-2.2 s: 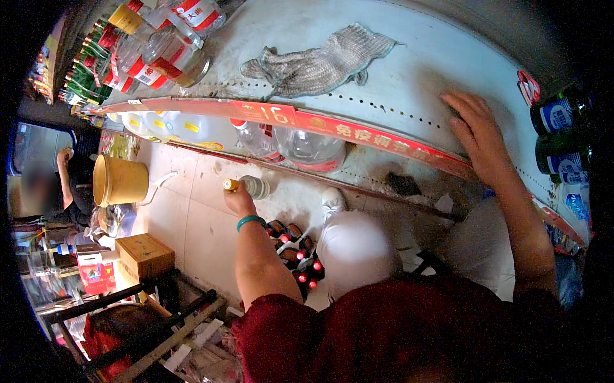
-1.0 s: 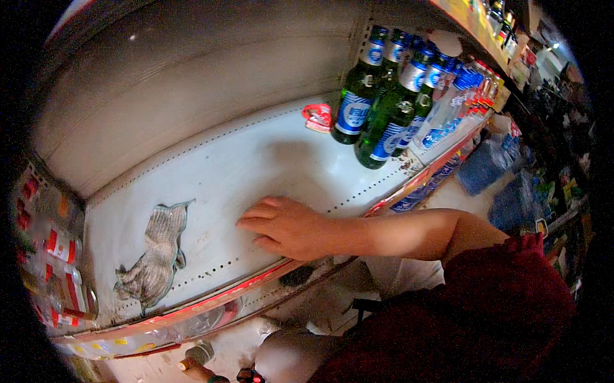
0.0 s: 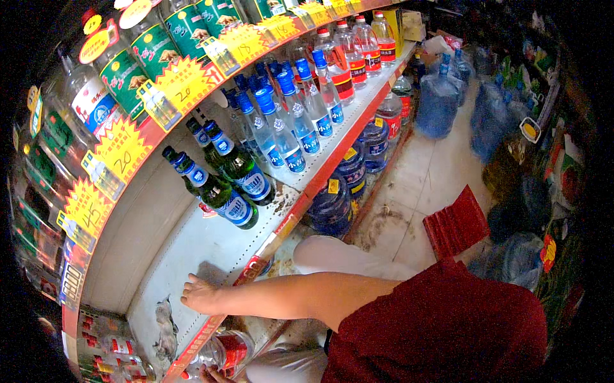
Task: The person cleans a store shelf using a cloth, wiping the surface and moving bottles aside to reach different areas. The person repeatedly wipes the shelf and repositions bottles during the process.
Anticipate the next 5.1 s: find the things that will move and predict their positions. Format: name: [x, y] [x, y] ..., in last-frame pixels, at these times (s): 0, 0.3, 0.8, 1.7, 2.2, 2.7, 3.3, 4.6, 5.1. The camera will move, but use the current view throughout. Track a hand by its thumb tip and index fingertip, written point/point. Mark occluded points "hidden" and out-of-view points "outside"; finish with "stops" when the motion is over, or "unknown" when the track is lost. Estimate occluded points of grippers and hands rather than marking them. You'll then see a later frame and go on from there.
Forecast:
grey cleaning cloth: [166, 328] [166, 328] [165, 327] [172, 296] [186, 271] [157, 277] [200, 250] [209, 266] [187, 286]
left hand: [210, 368]/[205, 365] [197, 379]/[190, 374] [171, 333]/[165, 326] [180, 302]/[174, 294] [205, 269]/[191, 260] [168, 274]/[156, 273] [213, 256]/[214, 242] [214, 272]/[210, 259] [198, 285]/[192, 275]
right hand: [197, 305]/[191, 301] [244, 345]/[236, 343] [294, 315]/[290, 315] [285, 321]/[282, 322] [287, 317]/[283, 315] [304, 322]/[299, 318] [303, 319]/[301, 314] [301, 310]/[300, 308] [303, 307]/[302, 306]

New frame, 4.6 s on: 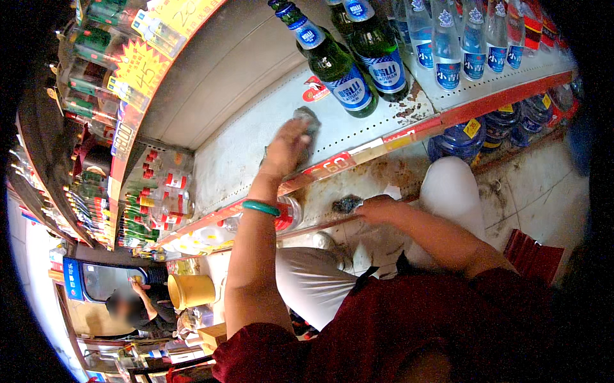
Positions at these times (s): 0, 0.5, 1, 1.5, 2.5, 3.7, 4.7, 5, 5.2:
grey cleaning cloth: [297, 132] [266, 141] [265, 152] [265, 152] [290, 130] [313, 130] [274, 155] [281, 156] [294, 150]
left hand: [301, 139]/[304, 123] [280, 142]/[279, 130] [316, 97]/[318, 81] [316, 72]/[320, 72] [308, 128]/[307, 114] [327, 140]/[340, 127] [274, 163]/[277, 159] [284, 171]/[287, 167] [306, 162]/[309, 158]

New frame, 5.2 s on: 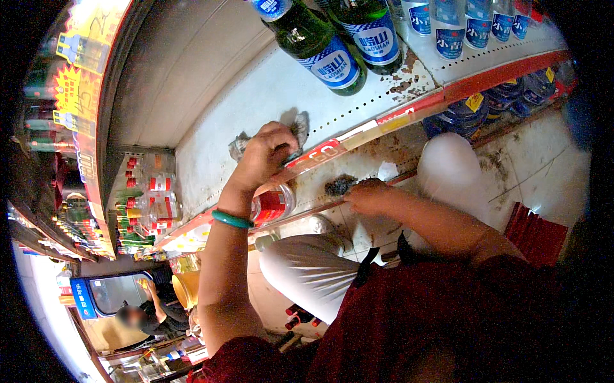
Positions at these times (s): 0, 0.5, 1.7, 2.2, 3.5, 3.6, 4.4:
left hand: [289, 152]/[292, 147] [286, 148]/[290, 143] [405, 195]/[408, 176] [421, 199]/[417, 180] [351, 207]/[348, 204] stops
right hand: [352, 208]/[351, 200] [358, 204]/[356, 196] [348, 242]/[344, 233] [366, 240]/[362, 229] outside outside outside

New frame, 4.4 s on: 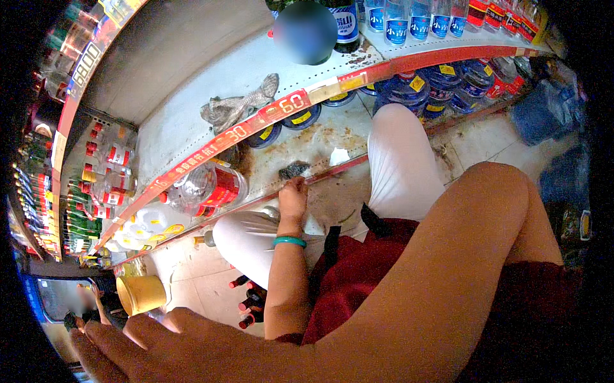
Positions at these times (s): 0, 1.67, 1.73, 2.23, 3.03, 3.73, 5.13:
grey cleaning cloth: [238, 106] [236, 79] [239, 77] [246, 91] [179, 128] [167, 167] [122, 158]
left hand: [304, 182]/[302, 179] [320, 172]/[315, 167] [321, 173]/[316, 168] [322, 179]/[317, 174] [322, 173]/[320, 164] [328, 157]/[331, 158] [287, 147]/[287, 141]
right hand: outside/[149, 363] [249, 68]/[243, 67] [255, 65]/[248, 63] [269, 84]/[256, 83] [178, 122]/[172, 119] [160, 169]/[158, 168] [107, 138]/[109, 137]

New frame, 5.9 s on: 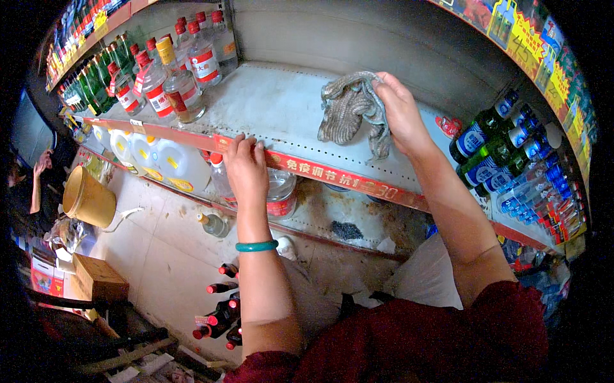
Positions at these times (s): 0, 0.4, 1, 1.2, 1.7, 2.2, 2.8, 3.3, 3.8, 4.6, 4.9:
grey cleaning cloth: [353, 110] [380, 95] [300, 74] [271, 68] [244, 80] [222, 115] [244, 130] [283, 109] [277, 104] [251, 86] [235, 118]
left hand: [258, 146]/[251, 140] [261, 146]/[252, 136] [365, 194]/[364, 171] [355, 211]/[359, 187] [364, 218]/[370, 201] [371, 219]/[372, 213] [374, 217]/[375, 198] [381, 215]/[379, 198] [383, 219]/[377, 202] [375, 226]/[376, 219] [377, 225]/[376, 215]
right hand: [374, 84]/[364, 84] [384, 88]/[384, 80] [294, 80]/[296, 68] [265, 72]/[268, 62] [239, 84]/[233, 77] [220, 122]/[208, 114] [242, 127]/[236, 126] [284, 87]/[283, 87] [283, 116]/[272, 104] [245, 96]/[239, 88] [238, 125]/[224, 116]

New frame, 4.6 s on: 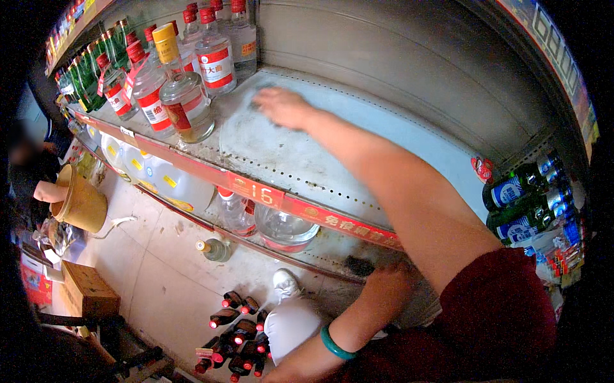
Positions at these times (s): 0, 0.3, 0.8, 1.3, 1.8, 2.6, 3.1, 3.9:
grey cleaning cloth: [269, 101] [252, 144] [238, 159] [242, 157] [309, 169] [310, 180] [315, 188] [245, 218]
left hand: [406, 282]/[407, 273] [409, 281]/[407, 269] [409, 287]/[402, 271] [407, 285]/[400, 272] [407, 284]/[404, 265] [408, 283]/[400, 269] [409, 282]/[405, 263] [403, 268]/[402, 249]
right hand: [261, 113]/[253, 101] [254, 155]/[236, 140] [249, 175]/[231, 172] [242, 168]/[229, 166] [315, 186]/[293, 168] [296, 183]/[282, 184] [302, 186]/[281, 181] [238, 216]/[212, 209]

